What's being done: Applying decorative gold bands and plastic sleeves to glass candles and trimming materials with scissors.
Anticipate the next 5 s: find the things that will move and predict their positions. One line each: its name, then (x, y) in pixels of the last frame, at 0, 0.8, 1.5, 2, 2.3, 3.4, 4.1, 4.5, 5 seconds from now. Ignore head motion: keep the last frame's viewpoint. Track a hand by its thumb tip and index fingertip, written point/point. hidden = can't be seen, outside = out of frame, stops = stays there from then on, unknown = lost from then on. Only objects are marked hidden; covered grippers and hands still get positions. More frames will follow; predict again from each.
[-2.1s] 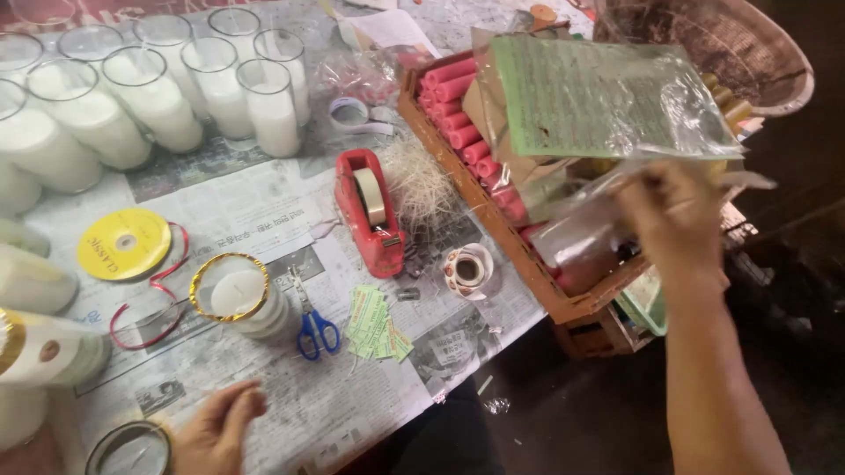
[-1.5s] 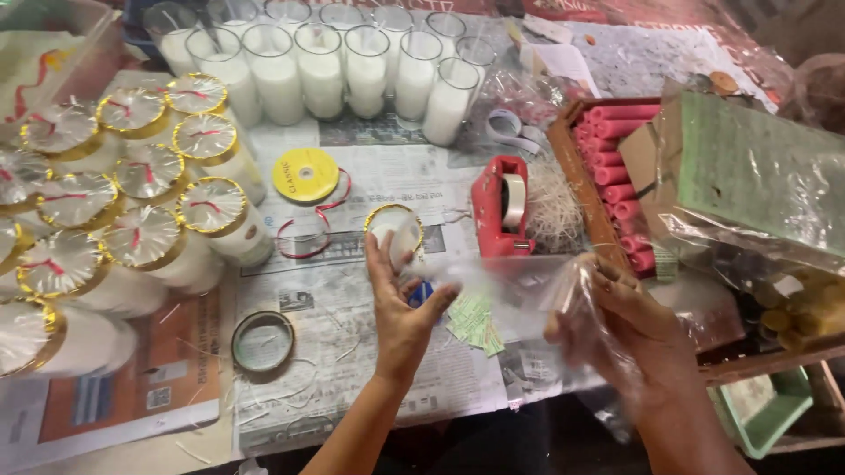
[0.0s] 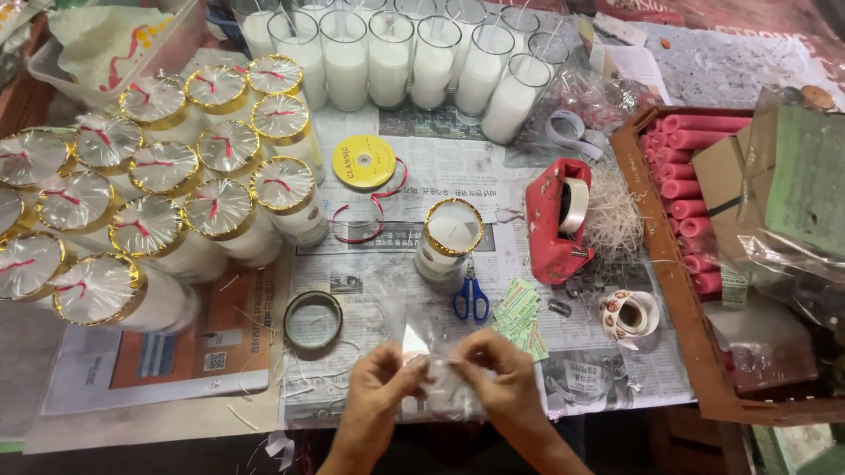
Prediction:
white glass candle with gold band: (448, 243) (448, 243) (448, 243) (448, 243) (448, 243) (458, 274) (425, 249) (435, 245) (435, 245)
clear plastic sleeve: (429, 336) (431, 322) (442, 309) (451, 343) (431, 336) (403, 285) (414, 270) (428, 270) (430, 230)
left hand: (424, 364)/(418, 372) (452, 379)/(427, 375) (449, 349)/(457, 346) (412, 330)/(411, 324) (395, 320)/(411, 307) (435, 297)/(427, 270) (393, 255)/(389, 205) (396, 257)/(398, 254) (393, 189)/(395, 190)
right hand: (450, 362)/(459, 362) (486, 297)/(482, 290) (451, 321)/(450, 320) (490, 346)/(486, 328) (470, 319)/(468, 308) (470, 293)/(509, 257) (403, 246)/(432, 199) (457, 248)/(454, 248) (479, 195)/(478, 195)

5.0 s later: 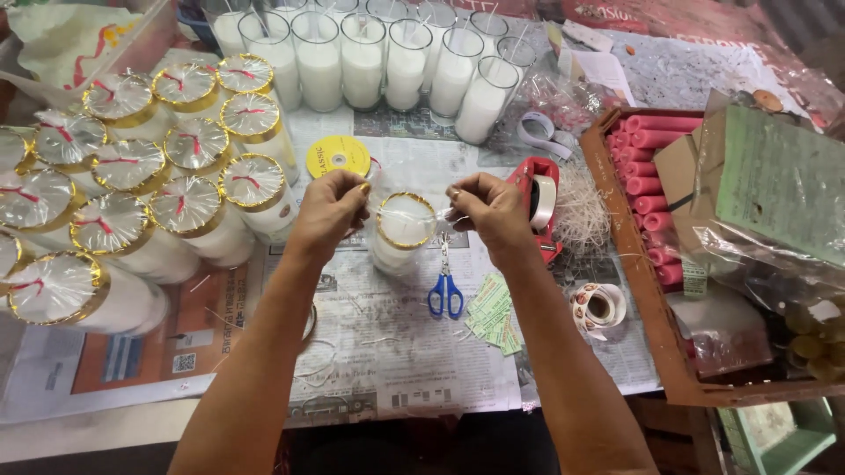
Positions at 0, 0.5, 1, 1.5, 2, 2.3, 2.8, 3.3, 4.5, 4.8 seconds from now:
white glass candle with gold band: (401, 234) (401, 234) (401, 234) (401, 234) (418, 231) (420, 253) (419, 281) stops
clear plastic sleeve: (404, 227) (410, 230) (401, 212) (411, 235) (408, 209) (403, 248) (396, 281) stops
blue-handled scissors: (445, 284) (444, 287) (477, 249) (486, 234) stops
left hand: (366, 187)/(369, 188) (438, 213)/(441, 192) (375, 223)/(367, 209) (447, 195)/(437, 199) (427, 134)/(424, 154) (339, 193)/(351, 214) (336, 290)/(323, 295) (322, 250)/(313, 264) (386, 297)/(387, 269) (384, 282)/(379, 282)
right hand: (450, 192)/(450, 192) (441, 261)/(449, 255) (469, 229)/(487, 205) (444, 263)/(445, 248) (448, 266)/(444, 266) (491, 266)/(492, 267) (493, 281)/(496, 283) (495, 277)/(499, 279) (463, 290)/(460, 270) (465, 280)/(466, 278)

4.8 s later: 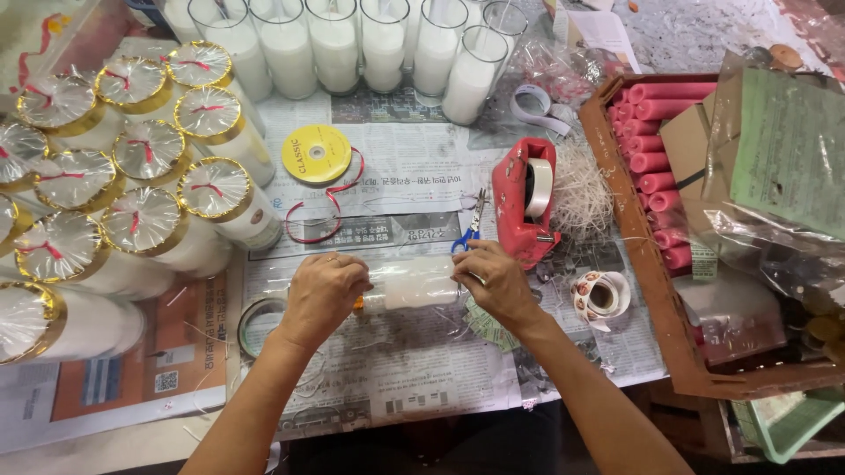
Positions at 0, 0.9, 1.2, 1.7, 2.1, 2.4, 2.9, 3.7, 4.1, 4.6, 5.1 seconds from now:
clear plastic sleeve: (387, 284) (392, 280) (396, 279) (400, 279) (399, 275) (399, 272) (398, 275) stops
left hand: (368, 283)/(363, 285) (375, 277)/(360, 285) (366, 273)/(383, 261) (386, 314)/(386, 266) (378, 305)/(384, 266) (377, 307)/(382, 264) stops
right hand: (455, 276)/(456, 275) (465, 271)/(469, 271) (468, 257)/(470, 264) (575, 243)/(567, 248) (548, 232)/(547, 229) (553, 261)/(549, 259) (522, 271)/(522, 270) (426, 236)/(433, 222) (554, 229)/(556, 233) (549, 260)/(549, 260) (525, 272)/(523, 269)

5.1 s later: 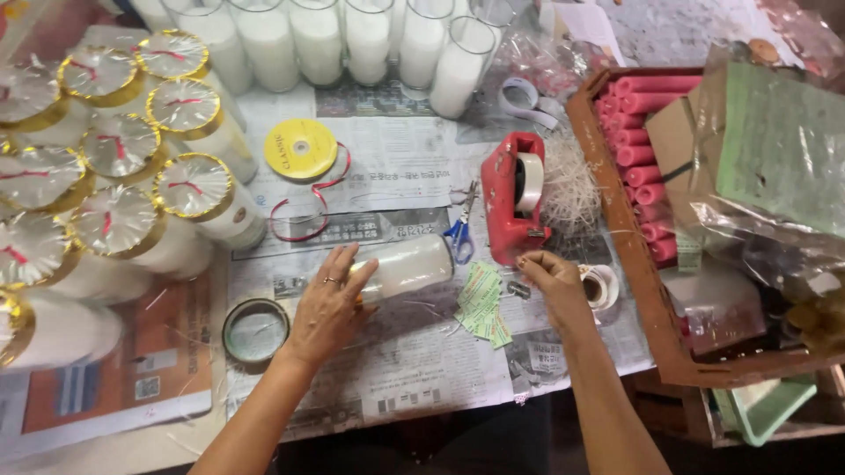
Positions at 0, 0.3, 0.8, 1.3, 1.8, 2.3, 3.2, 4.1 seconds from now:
clear plastic sleeve: (389, 273) (375, 277) (378, 276) (402, 275) (410, 270) stops
left hand: (371, 307)/(375, 263) (366, 309)/(361, 262) (364, 311)/(343, 250) (425, 248)/(403, 243) (400, 282)/(380, 247) (413, 233)/(418, 212) (415, 253)/(413, 238) (416, 248)/(411, 238)
right hand: (518, 264)/(515, 261) (383, 287)/(388, 274) (356, 245)/(372, 231) (410, 281)/(409, 290) (399, 295)/(425, 239) (408, 273)/(418, 249) (539, 214)/(539, 218) (512, 258)/(512, 261)

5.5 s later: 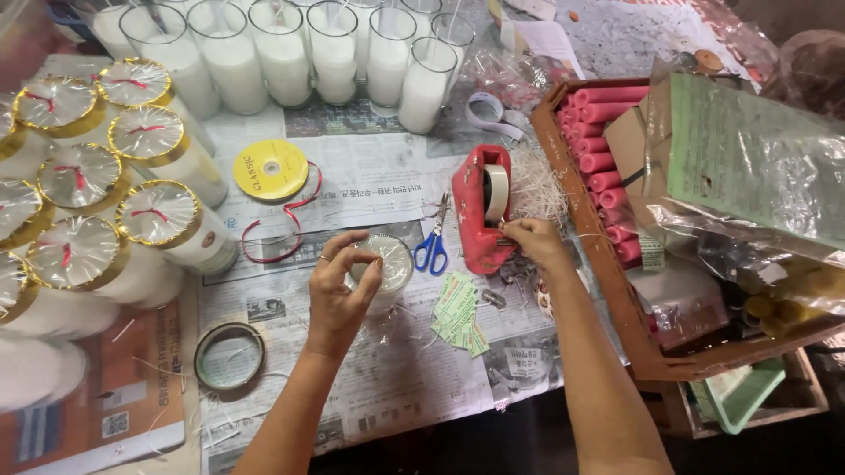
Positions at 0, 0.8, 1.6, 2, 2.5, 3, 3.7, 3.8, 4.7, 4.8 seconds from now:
white glass candle with gold band: (379, 273) (386, 274) (374, 275) (380, 280) (390, 297) (373, 261) stops
clear plastic sleeve: (379, 284) (384, 285) (376, 286) (379, 295) (374, 273) (372, 248) (370, 281) (372, 279) (362, 244) (362, 244)
left hand: (379, 263)/(378, 262) (382, 263)/(378, 263) (333, 258)/(355, 225) (339, 298)/(345, 289) (414, 302)/(380, 265) (398, 297)/(347, 223) (384, 228)/(381, 236) (382, 227)/(383, 231) (316, 332)/(306, 303) (333, 341)/(330, 317)
right hand: (500, 228)/(501, 230) (485, 271)/(491, 274) (375, 275)/(380, 258) (370, 236)/(357, 244) (429, 282)/(418, 259) (473, 194)/(440, 157) (349, 256)/(361, 236) (354, 258)/(363, 242) (584, 249)/(579, 244) (591, 260)/(581, 253)

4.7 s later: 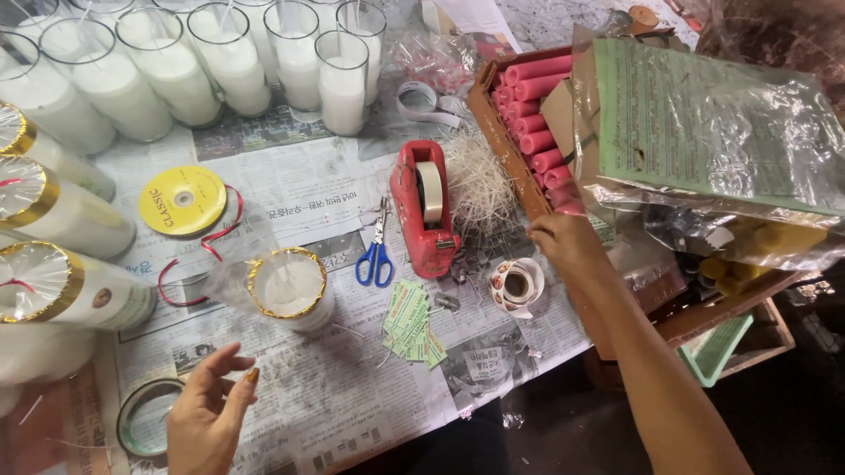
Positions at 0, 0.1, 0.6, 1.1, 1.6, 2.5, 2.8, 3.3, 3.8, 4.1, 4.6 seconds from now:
clear plastic sleeve: (272, 284) (272, 284) (272, 284) (272, 284) (272, 284) (272, 284) (272, 284) (280, 277) (299, 268) (296, 273) (292, 315)
thin white tie string: hidden hidden hidden (496, 211) (527, 121) (380, 246) (352, 251) (328, 285) (316, 258) hidden hidden
left hand: (251, 378)/(237, 347) (273, 383)/(268, 356) (396, 361)/(397, 334) (402, 372)/(405, 358) (369, 330)/(371, 312) (372, 247)/(369, 244) (351, 237)/(345, 236) (298, 312)/(267, 225) (328, 275)/(311, 257) (315, 257)/(308, 247) (319, 275)/(326, 261)
right hand: (532, 237)/(528, 233) (537, 252)/(527, 245) (566, 312)/(559, 342) (497, 228)/(489, 216) (527, 155)/(516, 153) (411, 283)/(406, 264) (362, 293)/(352, 319) (294, 314)/(306, 254) (322, 268)/(319, 257) (305, 294)/(301, 280) (287, 278)/(292, 280)

